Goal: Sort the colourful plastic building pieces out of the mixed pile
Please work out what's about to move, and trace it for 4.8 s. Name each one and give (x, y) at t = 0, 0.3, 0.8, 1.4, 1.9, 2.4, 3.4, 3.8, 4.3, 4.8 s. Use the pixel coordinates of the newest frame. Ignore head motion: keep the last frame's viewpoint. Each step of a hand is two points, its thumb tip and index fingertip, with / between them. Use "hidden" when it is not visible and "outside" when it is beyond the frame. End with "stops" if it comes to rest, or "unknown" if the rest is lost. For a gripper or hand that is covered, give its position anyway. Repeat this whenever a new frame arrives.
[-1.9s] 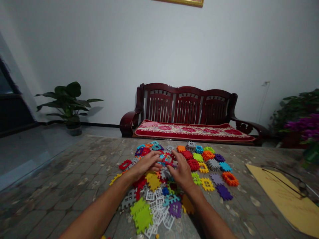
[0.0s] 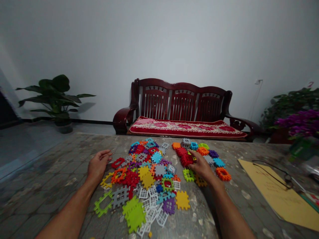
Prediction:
solid grey square tile: (160, 170) (160, 170) (160, 169) (163, 163) (164, 160) stops
left hand: (109, 155)/(109, 152) (110, 156)/(112, 153) (114, 157)/(116, 156) stops
right hand: (190, 165)/(187, 151) (189, 160)/(186, 149) (164, 171)/(160, 162) (163, 168)/(160, 162) (162, 172)/(160, 173) (172, 180)/(160, 177) (173, 178)/(165, 173) (169, 171)/(162, 167) (174, 162)/(171, 158) (184, 161)/(188, 160)

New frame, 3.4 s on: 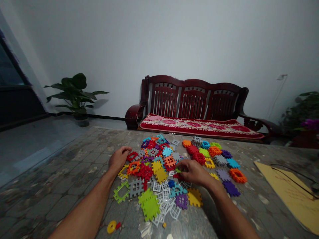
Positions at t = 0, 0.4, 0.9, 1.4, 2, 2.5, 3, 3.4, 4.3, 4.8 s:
left hand: (128, 151)/(131, 150) (128, 151)/(130, 150) (128, 151)/(131, 151) (128, 151)/(131, 151) (128, 151)/(131, 150) (128, 151)/(130, 150) (128, 151)/(131, 151) (140, 153)/(141, 152) (138, 165)/(144, 158) (142, 176)/(150, 167)
right hand: (185, 174)/(177, 169) (182, 168)/(174, 164) (186, 160)/(183, 155) (196, 160)/(199, 159) (197, 156)/(198, 157) (168, 172)/(167, 172) (160, 184)/(158, 168) (167, 174)/(162, 167) stops

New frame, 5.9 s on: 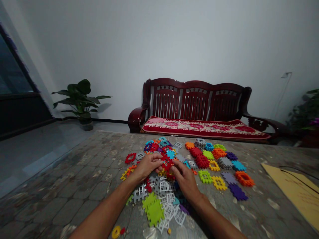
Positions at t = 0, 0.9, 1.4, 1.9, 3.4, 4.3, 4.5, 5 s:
red lattice square piece: (167, 164) (170, 169) (171, 167) (172, 167) (202, 160) stops
red frame piece with round opening: hidden hidden hidden hidden (172, 173) (172, 173) (170, 174) (164, 182)
left hand: (165, 163)/(164, 159) (168, 166)/(167, 158) (169, 166)/(165, 156) (170, 169)/(167, 157) (132, 153)/(131, 151) (131, 153)/(131, 149) (132, 153)/(132, 149) (132, 154)/(134, 153)
right hand: (173, 168)/(170, 163) (180, 168)/(174, 165) (176, 174)/(174, 156) (175, 173)/(173, 157) (208, 164)/(204, 154) (187, 173)/(179, 163) (183, 175)/(173, 167) (179, 169)/(174, 160)

